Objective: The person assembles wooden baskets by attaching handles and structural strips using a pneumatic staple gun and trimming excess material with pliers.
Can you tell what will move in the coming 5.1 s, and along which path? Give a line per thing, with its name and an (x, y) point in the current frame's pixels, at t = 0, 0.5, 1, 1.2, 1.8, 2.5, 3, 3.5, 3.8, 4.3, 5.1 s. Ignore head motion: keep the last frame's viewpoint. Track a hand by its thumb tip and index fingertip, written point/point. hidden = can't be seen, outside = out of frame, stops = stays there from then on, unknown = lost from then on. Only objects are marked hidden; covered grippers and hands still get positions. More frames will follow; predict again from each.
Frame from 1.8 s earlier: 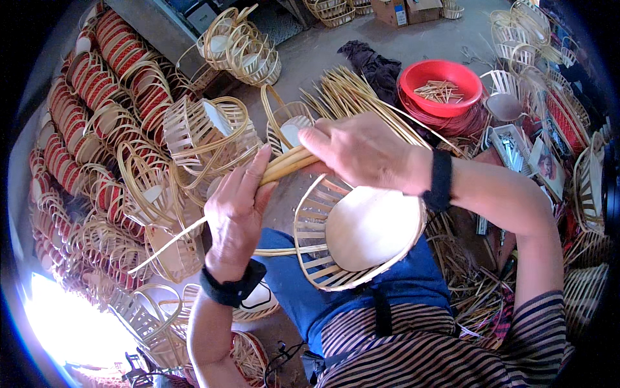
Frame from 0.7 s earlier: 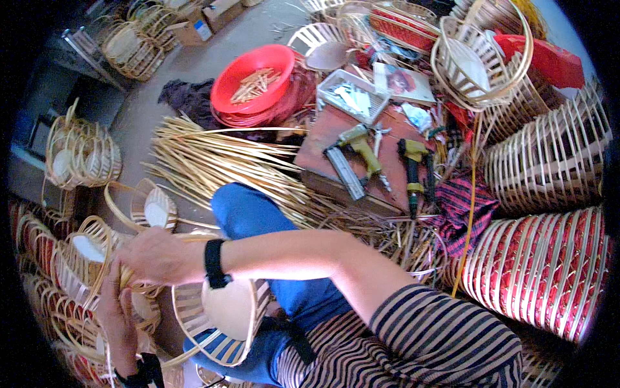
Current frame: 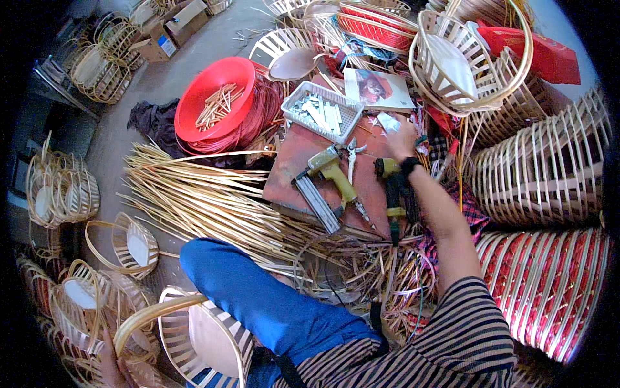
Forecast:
oval slatted wooden basket with arched handle: (206, 339) (205, 341) (207, 338) (203, 347) (196, 362) (198, 368) stops
yellow and green long-nose pliers: hidden hidden (438, 139) (424, 154) (324, 332) (245, 332) (234, 331) (219, 352) (243, 341) (233, 338) (238, 353)
left hand: (120, 336)/(109, 312) (121, 343)/(110, 318) (127, 342)/(115, 319) (137, 348)/(120, 322) (146, 331)/(128, 311) (155, 342)/(133, 318) (151, 341)/(131, 318) (148, 329)/(135, 301) (143, 336)/(132, 307) (141, 341)/(132, 308) (138, 331)/(127, 302)
right hand: (383, 123)/(384, 111) (427, 137)/(433, 138) (441, 147)/(448, 128) (420, 149)/(426, 130) (343, 339)/(322, 327) (278, 350)/(279, 345) (266, 351)/(262, 347) (247, 368)/(237, 368) (270, 359)/(254, 353) (262, 357)/(248, 353) (268, 371)/(251, 363)

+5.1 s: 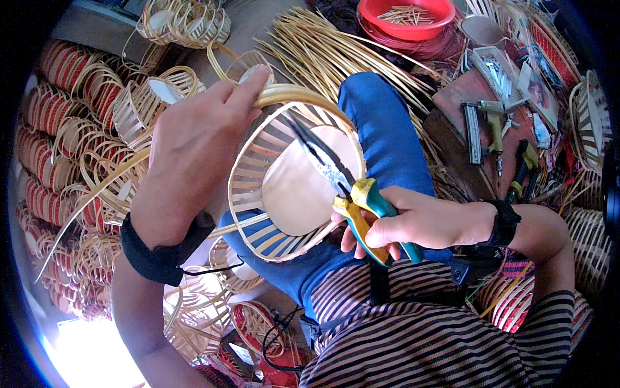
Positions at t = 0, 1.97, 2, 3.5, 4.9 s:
yellow and green long-nose pliers: (351, 196) (336, 180) (336, 179) hidden hidden
olive-green pneumatic staple gun with silver magazine: (486, 124) (486, 124) (486, 124) (486, 127) (391, 139)
left hand: (255, 101)/(278, 60) (247, 114)/(255, 76) (245, 113)/(254, 76) (267, 106)/(279, 72) (281, 87)/(292, 67)
right hand: (374, 232)/(347, 218) (361, 216)/(333, 206) (360, 213)/(334, 205) (491, 126)/(501, 118) (385, 161)/(374, 129)

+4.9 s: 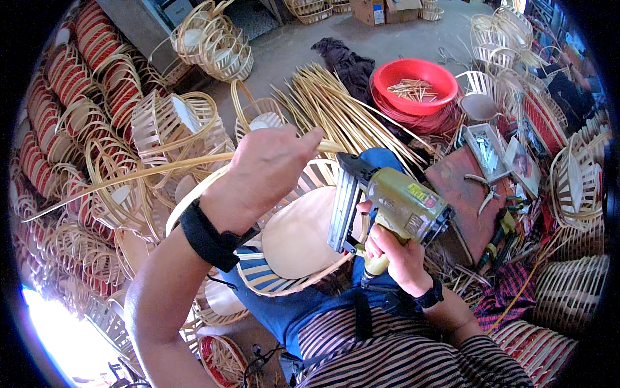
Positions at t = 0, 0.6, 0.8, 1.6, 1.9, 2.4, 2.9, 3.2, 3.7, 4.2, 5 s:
oval slatted wooden basket with arched handle: (295, 228) (296, 231) (296, 231) (294, 228) (294, 229) (295, 230) (287, 233) (288, 233) (301, 227) (288, 236) (284, 256)
olive-green pneumatic staple gun with silver magazine: (386, 206) (386, 211) (379, 211) (385, 206) (378, 206) (384, 196) (367, 200) (367, 200) (370, 159) (338, 201) (295, 228)
left hand: (304, 146)/(316, 130) (305, 146)/(312, 128) (306, 146)/(313, 125) (287, 144)/(291, 121) (295, 142)/(298, 113) (243, 148)/(247, 120) (248, 155)/(250, 120) (254, 154)/(255, 117) (207, 172)/(205, 146) (250, 161)/(240, 133) (234, 155)/(220, 123)
right hand: (378, 223)/(373, 196) (374, 228)/(365, 209) (367, 230)/(359, 203) (368, 224)/(364, 195) (357, 232)/(357, 207) (365, 213)/(360, 189) (350, 230)/(348, 212) (357, 220)/(344, 193) (366, 186)/(361, 163) (342, 221)/(326, 194) (321, 221)/(319, 217)

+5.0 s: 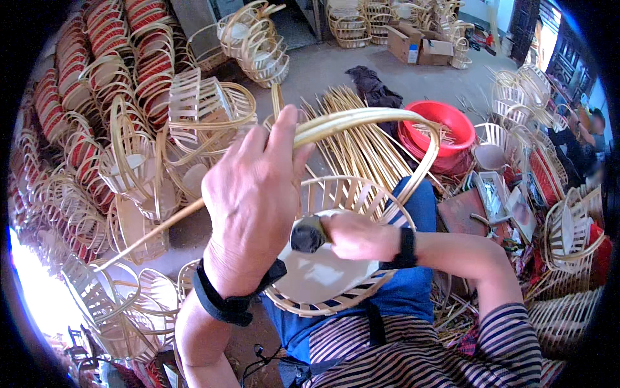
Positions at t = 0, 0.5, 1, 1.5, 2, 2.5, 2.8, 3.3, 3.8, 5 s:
oval slatted wooden basket with arched handle: (331, 250) (319, 257) (329, 247) (333, 253) (333, 255) (336, 246) (331, 241) (348, 241) (352, 239) (322, 234)
olive-green pneumatic staple gun with silver magazine: (315, 234) (324, 240) (337, 249) (337, 249) (337, 249) (337, 249) (330, 243) (358, 201) (396, 196) (453, 196)
left hand: (304, 143)/(299, 108) (255, 172)/(244, 140) (248, 190)/(237, 161) (262, 189)/(244, 166) (278, 227)/(275, 227) (264, 211)/(264, 209) (263, 211)/(265, 211) (310, 182)/(300, 182) (327, 167)/(313, 169) (250, 226)/(256, 218)
right hand: (339, 232)/(337, 228) (249, 271)/(224, 161) (266, 171)/(292, 147) (271, 222)/(246, 157) (279, 198)/(288, 153) (271, 189)/(274, 144) (341, 255)/(329, 228) (378, 217)/(371, 204) (399, 222)/(394, 195) (460, 194)/(454, 189)

